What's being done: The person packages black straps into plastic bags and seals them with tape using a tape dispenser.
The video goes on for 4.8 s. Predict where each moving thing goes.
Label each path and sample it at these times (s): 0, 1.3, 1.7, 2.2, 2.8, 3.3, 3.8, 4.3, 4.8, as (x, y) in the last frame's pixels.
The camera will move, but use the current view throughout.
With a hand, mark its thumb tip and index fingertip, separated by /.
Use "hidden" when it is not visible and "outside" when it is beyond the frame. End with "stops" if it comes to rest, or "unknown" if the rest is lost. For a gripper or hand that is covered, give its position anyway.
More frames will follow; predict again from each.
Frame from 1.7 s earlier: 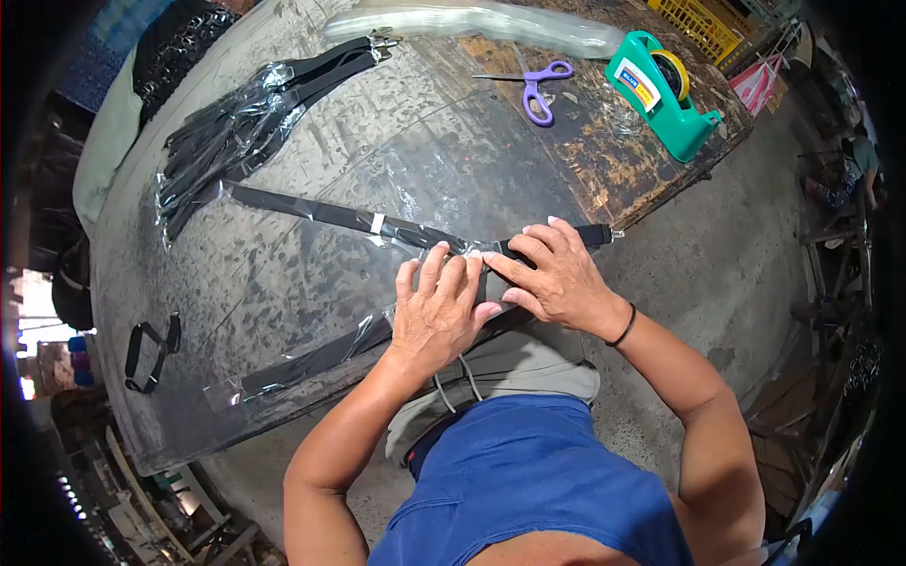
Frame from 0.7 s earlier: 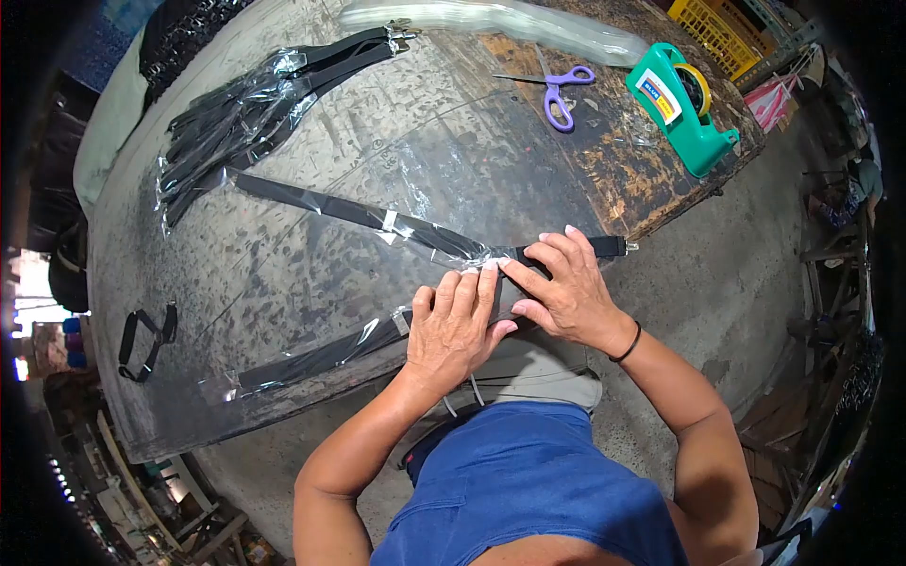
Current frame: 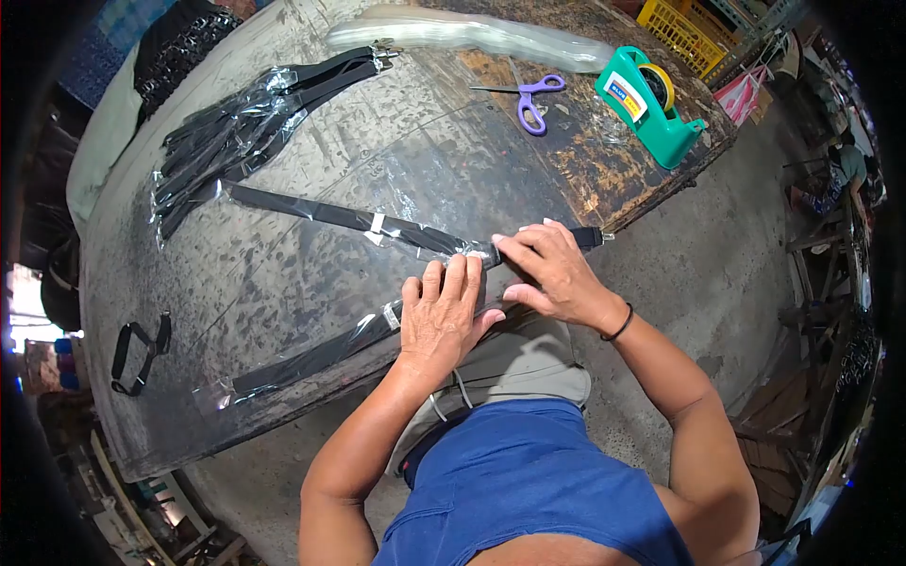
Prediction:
small piece of clear tape: hidden hidden hidden (698, 125) (698, 129) (641, 272) (602, 305) (569, 330) (568, 333)
right hand: (507, 296)/(497, 243) (711, 116)/(708, 120) (677, 104)/(680, 110) (696, 124)/(699, 120) (694, 130)/(698, 124) (648, 264)/(647, 244) (548, 342)/(554, 325) (572, 320)/(571, 333) (568, 328)/(571, 329)

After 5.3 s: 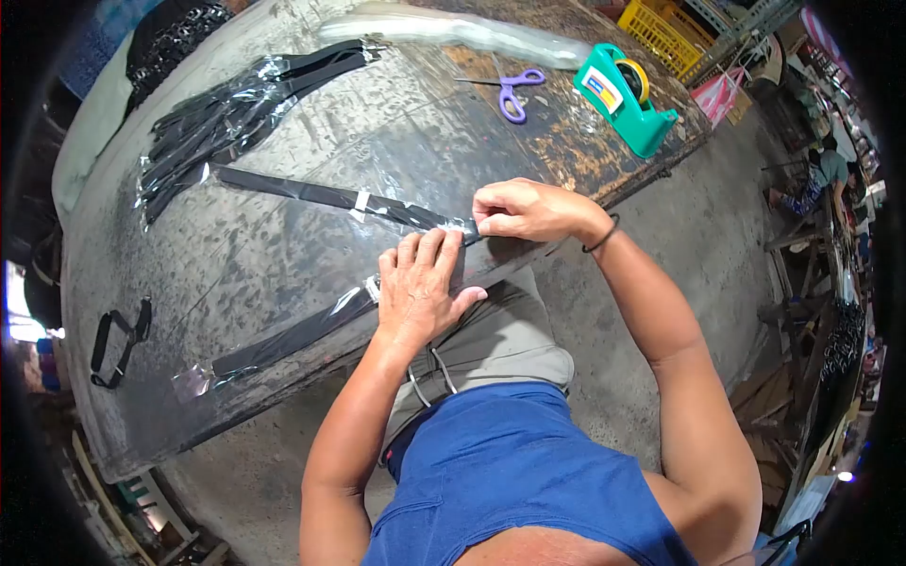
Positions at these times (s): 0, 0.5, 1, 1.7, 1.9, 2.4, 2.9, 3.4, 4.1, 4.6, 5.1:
right hand: (484, 231)/(490, 223) (463, 230)/(475, 221) (462, 229)/(471, 218) (463, 233)/(472, 217) (469, 230)/(476, 204) (463, 210)/(478, 199) (476, 276)/(471, 210) (480, 278)/(470, 213) (654, 167)/(650, 153) (685, 112)/(681, 116) (653, 96)/(656, 101)

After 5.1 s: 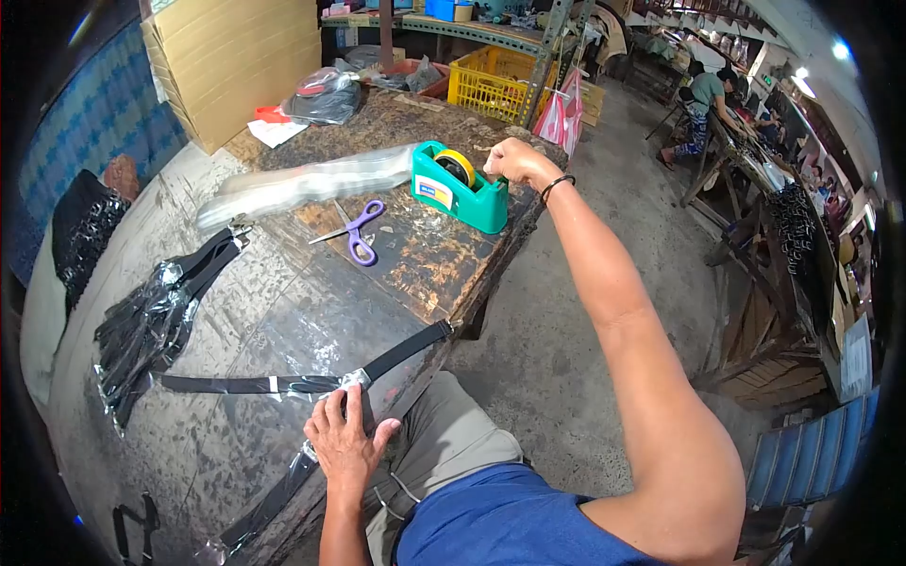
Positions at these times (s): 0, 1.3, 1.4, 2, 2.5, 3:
small piece of clear tape: (486, 173) (465, 262) (419, 322) (340, 393) (368, 439) (342, 382)
left hand: (395, 424)/(353, 386) (380, 422)/(333, 388) (370, 427)/(330, 399) (375, 448)/(375, 449) (360, 446)/(364, 440) (361, 424)/(337, 404)
right hand: (481, 169)/(487, 171) (479, 309)/(466, 258) (450, 371)/(422, 317) (388, 434)/(343, 396) (368, 434)/(363, 425) (343, 375)/(345, 369)

